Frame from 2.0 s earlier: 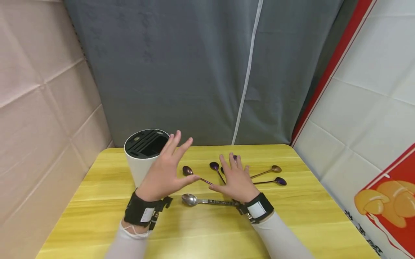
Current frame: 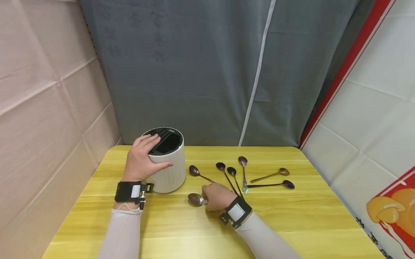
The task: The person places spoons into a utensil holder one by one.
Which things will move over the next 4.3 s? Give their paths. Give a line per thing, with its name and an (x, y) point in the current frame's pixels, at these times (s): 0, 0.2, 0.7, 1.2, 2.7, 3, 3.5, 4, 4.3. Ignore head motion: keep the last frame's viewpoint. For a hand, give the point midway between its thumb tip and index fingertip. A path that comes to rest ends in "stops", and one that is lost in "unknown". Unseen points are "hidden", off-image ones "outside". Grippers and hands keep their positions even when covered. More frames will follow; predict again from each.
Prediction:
white utensil holder with black top: (164, 160) (164, 160) (165, 160) (167, 159) (167, 166) stops
silver spoon with patterned handle: (205, 201) (205, 201) (205, 199) (205, 199) (205, 199) (204, 198) (212, 195) (220, 178) (239, 166)
left hand: (166, 153) (166, 153) (167, 152) (169, 152) (172, 157) (171, 157) (172, 159) stops
right hand: (210, 206) (211, 207) (213, 205) (212, 205) (211, 206) (210, 206) (210, 199) (220, 167) (246, 152)

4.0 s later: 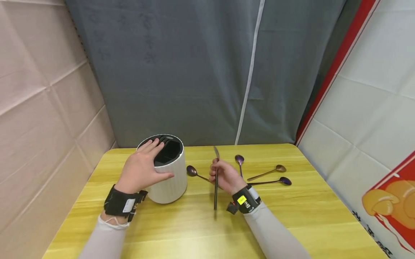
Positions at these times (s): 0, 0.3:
silver spoon with patterned handle: (217, 178) (235, 164)
right hand: (217, 166) (242, 151)

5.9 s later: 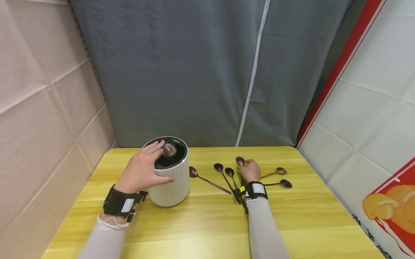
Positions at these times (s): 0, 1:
iridescent spoon with ornate handle: (242, 173) (243, 157)
right hand: (244, 166) (241, 150)

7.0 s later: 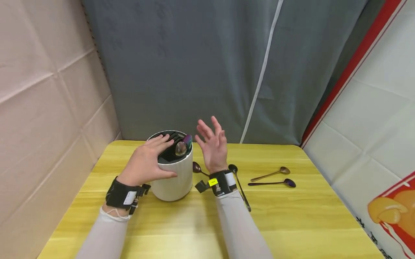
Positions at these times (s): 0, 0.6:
right hand: (216, 122) (231, 139)

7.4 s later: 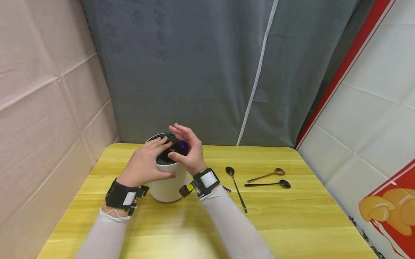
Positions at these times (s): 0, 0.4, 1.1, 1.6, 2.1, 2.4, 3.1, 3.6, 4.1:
black long spoon: (237, 189) (237, 189) hidden hidden (235, 183) (235, 183) (238, 180) (238, 174) (240, 165)

